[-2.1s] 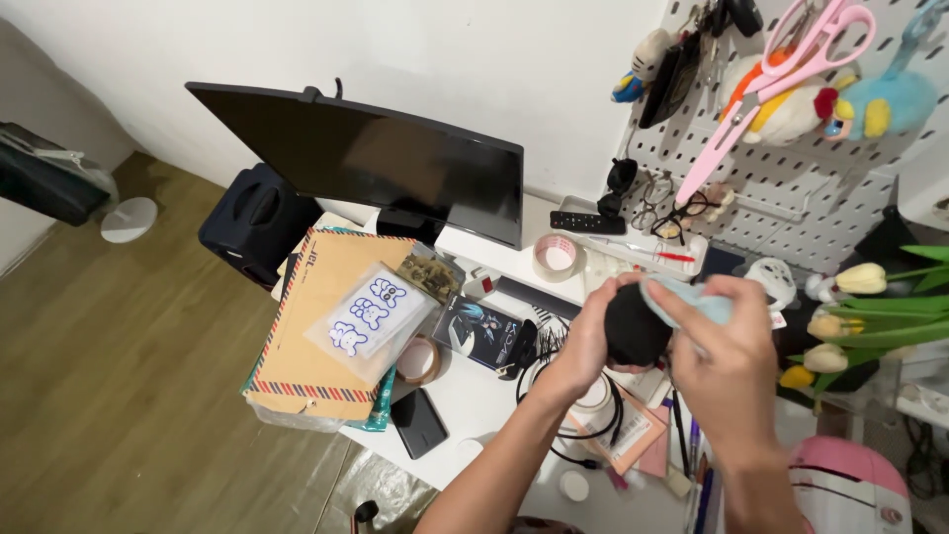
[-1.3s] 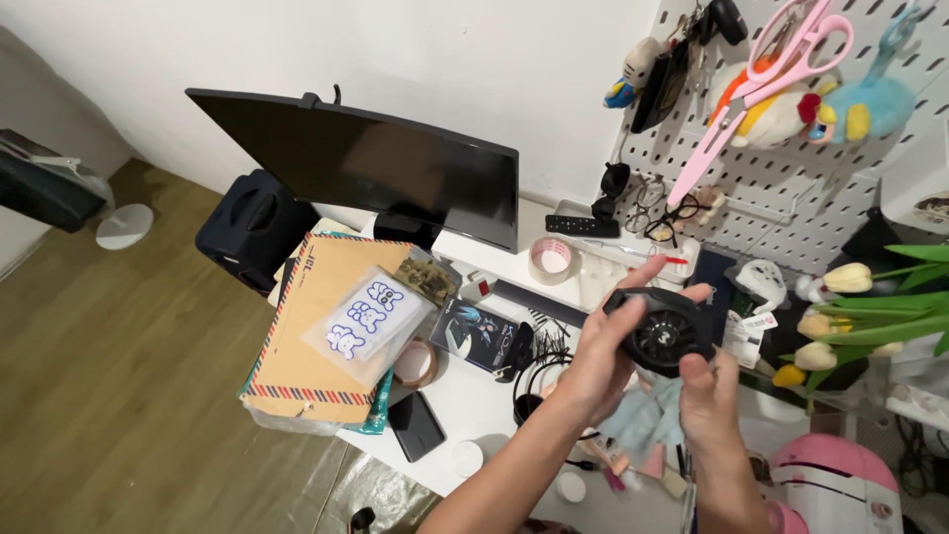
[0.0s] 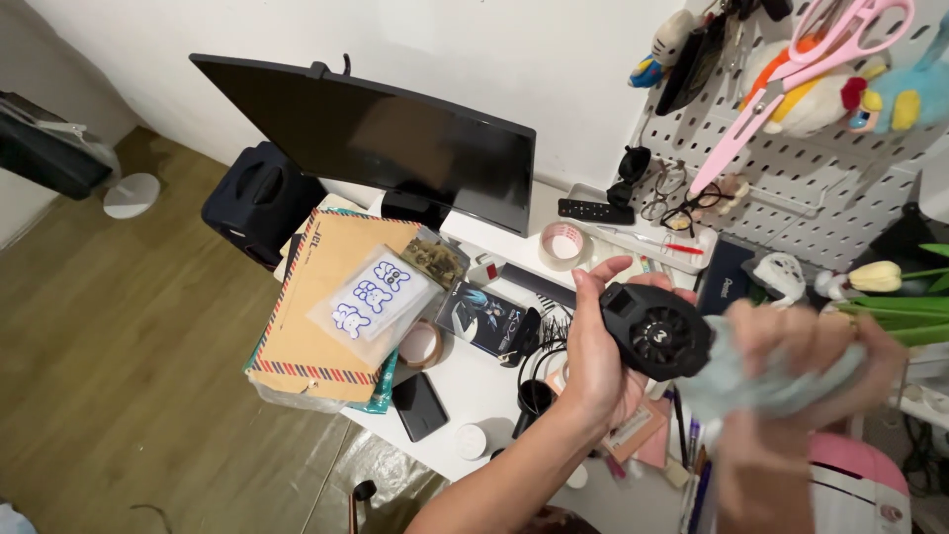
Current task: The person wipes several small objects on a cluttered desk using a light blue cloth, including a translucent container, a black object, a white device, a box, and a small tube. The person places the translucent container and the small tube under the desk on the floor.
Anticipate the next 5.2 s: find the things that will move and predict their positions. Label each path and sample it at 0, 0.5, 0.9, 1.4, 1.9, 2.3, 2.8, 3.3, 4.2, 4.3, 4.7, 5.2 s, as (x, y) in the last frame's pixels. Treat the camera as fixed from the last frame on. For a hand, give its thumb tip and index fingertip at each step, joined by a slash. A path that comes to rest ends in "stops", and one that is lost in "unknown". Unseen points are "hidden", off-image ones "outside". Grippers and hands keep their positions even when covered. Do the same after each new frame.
light blue cloth: (756, 380) (639, 316) (744, 355) (728, 365) (776, 303) (755, 348) (707, 349) (742, 338) (714, 331) (720, 329) (721, 351) (737, 306)
black round fan gadget: (657, 329) (645, 369) (650, 328) (674, 324) (663, 312) (687, 341) (692, 373) (636, 311) (672, 335) (679, 335) (667, 317) (640, 305)
left hand: (572, 272)/(631, 261) (592, 285)/(661, 283) (577, 281)/(623, 282) (659, 299)/(641, 253) (681, 352)/(666, 243) (715, 396)/(684, 250) (693, 416)/(649, 237) (639, 280)/(649, 284) (621, 287)/(653, 297) (632, 290)/(657, 301) (646, 307)/(658, 302) (604, 278)/(646, 295)
right hand: (830, 351)/(766, 352) (684, 334)/(653, 299) (831, 314)/(808, 364) (752, 406)/(740, 383) (852, 308)/(809, 303) (860, 299)/(857, 365) (752, 287)/(761, 352) (803, 292)/(756, 282) (787, 272)/(776, 334) (785, 287)/(771, 328) (739, 293)/(751, 273) (754, 291)/(766, 276)

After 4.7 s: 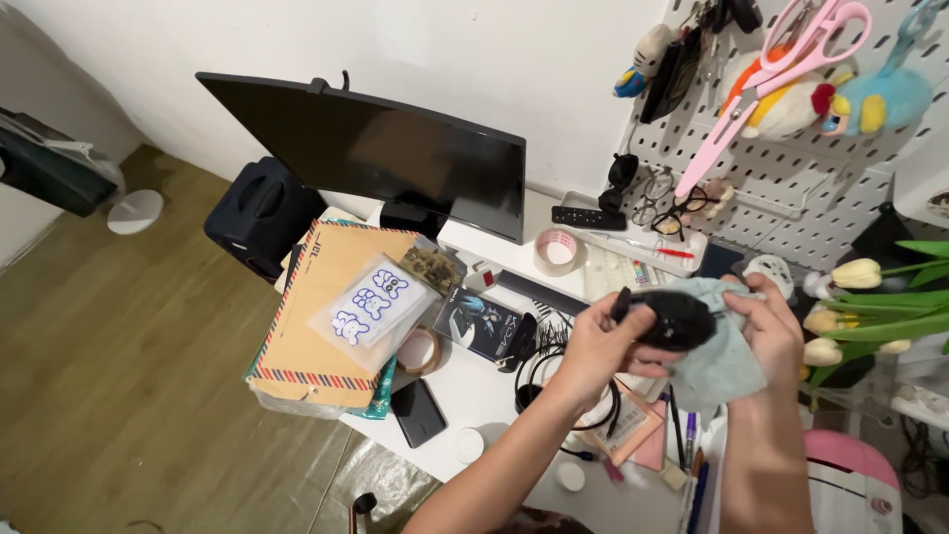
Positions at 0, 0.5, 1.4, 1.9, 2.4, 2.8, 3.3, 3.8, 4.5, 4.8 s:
light blue cloth: (719, 353) (737, 309) (748, 320) (733, 384) (705, 315) (762, 379) (709, 330) (773, 363) (764, 387) (701, 367)
black round fan gadget: (667, 319) (642, 307) (713, 337) (687, 337) (696, 357) (716, 340) (702, 365) (665, 324) (691, 338) (700, 319)
left hand: (648, 309)/(659, 304) (606, 280)/(647, 298) (702, 326)/(673, 298) (643, 302)/(682, 315) (715, 382)/(710, 326) (695, 334)/(693, 319) (719, 355)/(716, 309) (656, 301)/(663, 298) (636, 293)/(687, 271) (724, 338)/(696, 281)
right hand: (737, 297)/(748, 277) (753, 295)/(765, 280) (809, 331)/(787, 304) (785, 323)/(773, 356) (780, 309)/(716, 315) (776, 287)/(750, 330) (747, 310)/(725, 313) (841, 308)/(807, 311) (827, 335)/(813, 367) (767, 337)/(748, 293)

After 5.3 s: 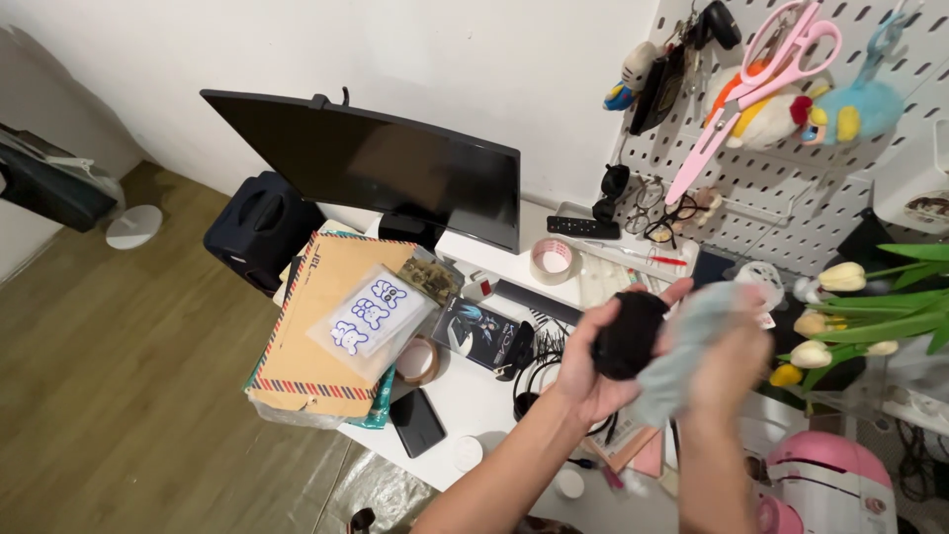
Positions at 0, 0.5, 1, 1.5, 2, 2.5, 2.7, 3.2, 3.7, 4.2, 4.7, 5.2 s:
light blue cloth: (685, 350) (650, 346) (511, 423) (462, 427) (455, 419) (460, 405) (461, 405) (488, 375) (549, 379) (570, 306) (596, 316) (594, 328)
black round fan gadget: (629, 335) (593, 337) (499, 374) (457, 389) (451, 378) (445, 370) stops
white and dark blue computer mouse: hidden hidden (598, 359) (598, 359) (598, 359) (598, 359) (598, 359) (598, 359) (598, 359) (556, 314) (554, 341) (614, 311)
left hand: (613, 302)/(645, 292) (564, 301)/(595, 294) (470, 375)/(464, 352) (439, 383)/(430, 368) (426, 376)/(417, 351) (391, 357)/(394, 341) (382, 375)/(392, 357) (405, 362)/(413, 348) (480, 328)/(489, 316) (527, 310)/(525, 300) (556, 297)/(576, 333) (581, 295)/(616, 308)
right hand: (711, 297)/(682, 322) (648, 345)/(644, 338) (499, 382)/(502, 377) (449, 390)/(449, 405) (444, 382)/(448, 389) (454, 373)/(451, 374) (456, 374)/(454, 372) (491, 347)/(488, 346) (548, 348)/(559, 344) (552, 310)/(575, 292) (583, 343)/(579, 299) (591, 341)/(589, 311)

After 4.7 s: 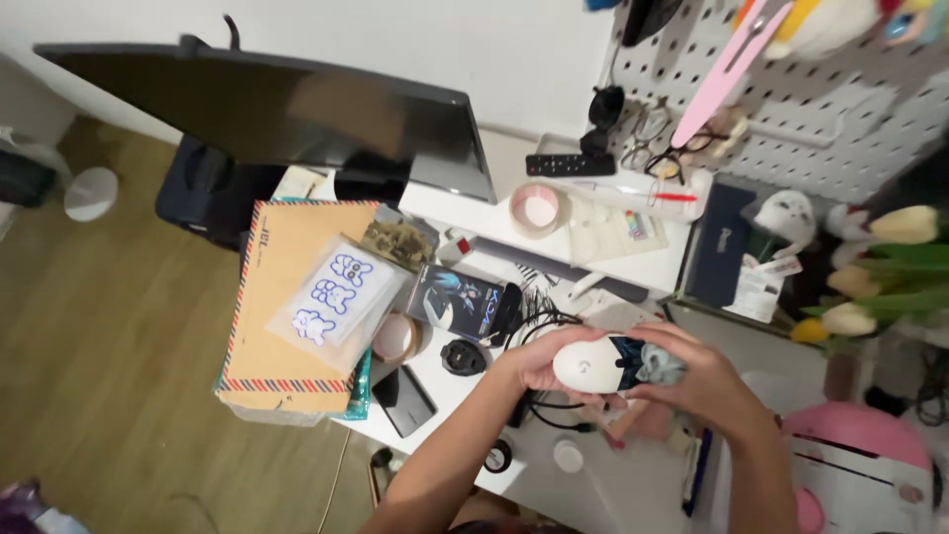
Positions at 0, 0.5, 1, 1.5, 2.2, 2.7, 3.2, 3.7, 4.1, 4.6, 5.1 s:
light blue cloth: (660, 365) (669, 445) (689, 466) (690, 485) (777, 398) (704, 476) (672, 388) (805, 437) (715, 457) (780, 431) (651, 453)
white and dark blue computer mouse: (599, 365) (682, 346) (672, 359) (662, 373) (724, 402) (662, 398) (627, 399) (632, 371) (668, 388) (707, 424) (589, 388)
left hand: (602, 332)/(631, 375) (640, 349)/(690, 368) (649, 369)/(691, 368) (632, 357)/(716, 383) (741, 409)/(732, 333) (622, 360)/(691, 327) (607, 346)/(687, 318) (566, 335)/(623, 310) (695, 398)/(712, 367) (632, 363)/(686, 360) (560, 357)/(580, 347)
right hand: (642, 402)/(634, 339) (663, 458)/(660, 422) (693, 463)/(676, 433) (709, 497)/(680, 501) (796, 449)/(764, 383) (777, 493)/(750, 468) (661, 431)/(663, 383) (893, 441)/(866, 469) (768, 479)/(750, 420) (903, 451)/(859, 442) (684, 383)/(669, 395)

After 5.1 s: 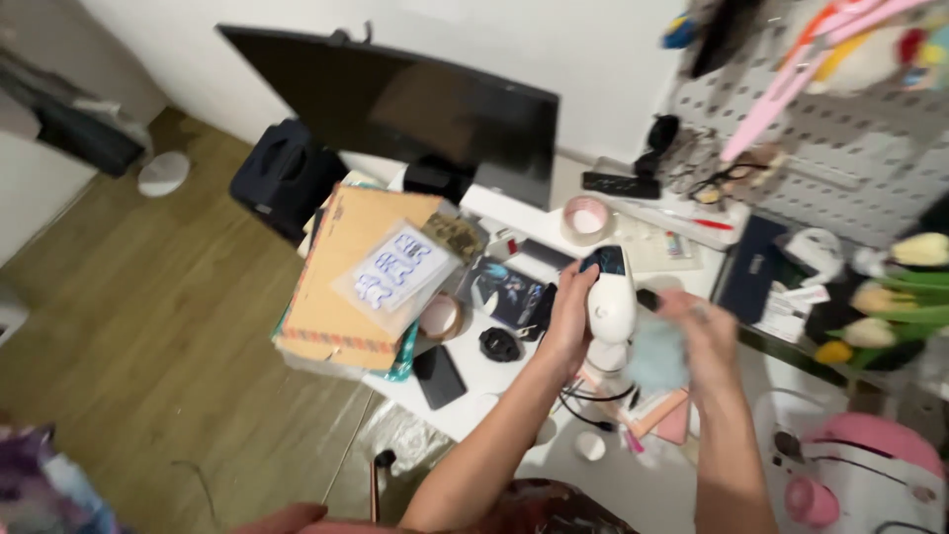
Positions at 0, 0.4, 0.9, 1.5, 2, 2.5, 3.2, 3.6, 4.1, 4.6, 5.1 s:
light blue cloth: (657, 353) (577, 388) (526, 394) (545, 315) (565, 326) (665, 216) (667, 309) (746, 238) (694, 246) (747, 369) (693, 244)
white and dark blue computer mouse: (609, 294) (529, 338) (490, 358) stops
black KDA mouse box: (512, 295) (512, 295) (512, 295) (491, 280) (511, 266) (591, 263) (626, 238) (680, 286) (658, 326) (717, 280) (685, 314)
left hand: (587, 266)/(603, 266) (520, 333)/(505, 313) (491, 362)/(473, 359) (486, 323)/(461, 314) (497, 290)/(481, 280) (568, 263)/(533, 241) (575, 238)/(566, 225) (641, 251)/(625, 221) (639, 285)/(663, 292) (690, 320)/(642, 277) (661, 346)/(637, 287)
right hand: (691, 292)/(677, 305) (542, 361)/(553, 334) (498, 374)/(510, 360) (527, 292)/(548, 266) (534, 299)/(554, 271) (708, 222)/(704, 203) (653, 325)/(646, 314) (754, 282)/(751, 248) (715, 315)/(721, 254) (735, 270)/(745, 256) (722, 287)/(698, 237)

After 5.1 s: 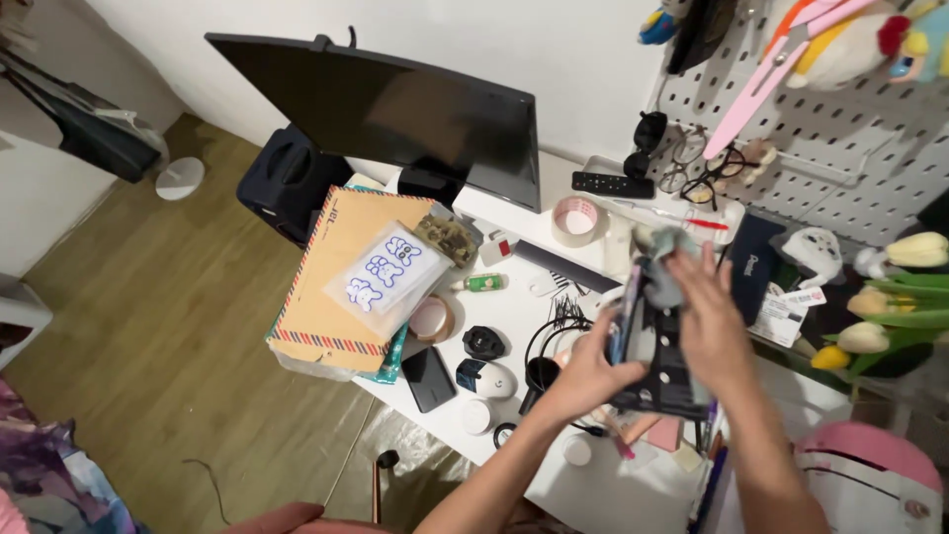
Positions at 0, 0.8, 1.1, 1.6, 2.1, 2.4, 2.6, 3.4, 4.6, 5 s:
light blue cloth: (667, 264) (604, 311) (758, 337) outside outside outside outside outside outside outside
black KDA mouse box: (660, 334) (630, 288) (640, 312) outside outside outside outside outside outside hidden
left hand: (640, 365)/(618, 306) (609, 345)/(607, 304) (614, 355)/(600, 290) outside/(879, 463) outside outside outside outside outside outside
right hand: (697, 307)/(671, 258) (633, 355)/(583, 318) (783, 332)/(787, 311) outside outside outside outside outside outside outside

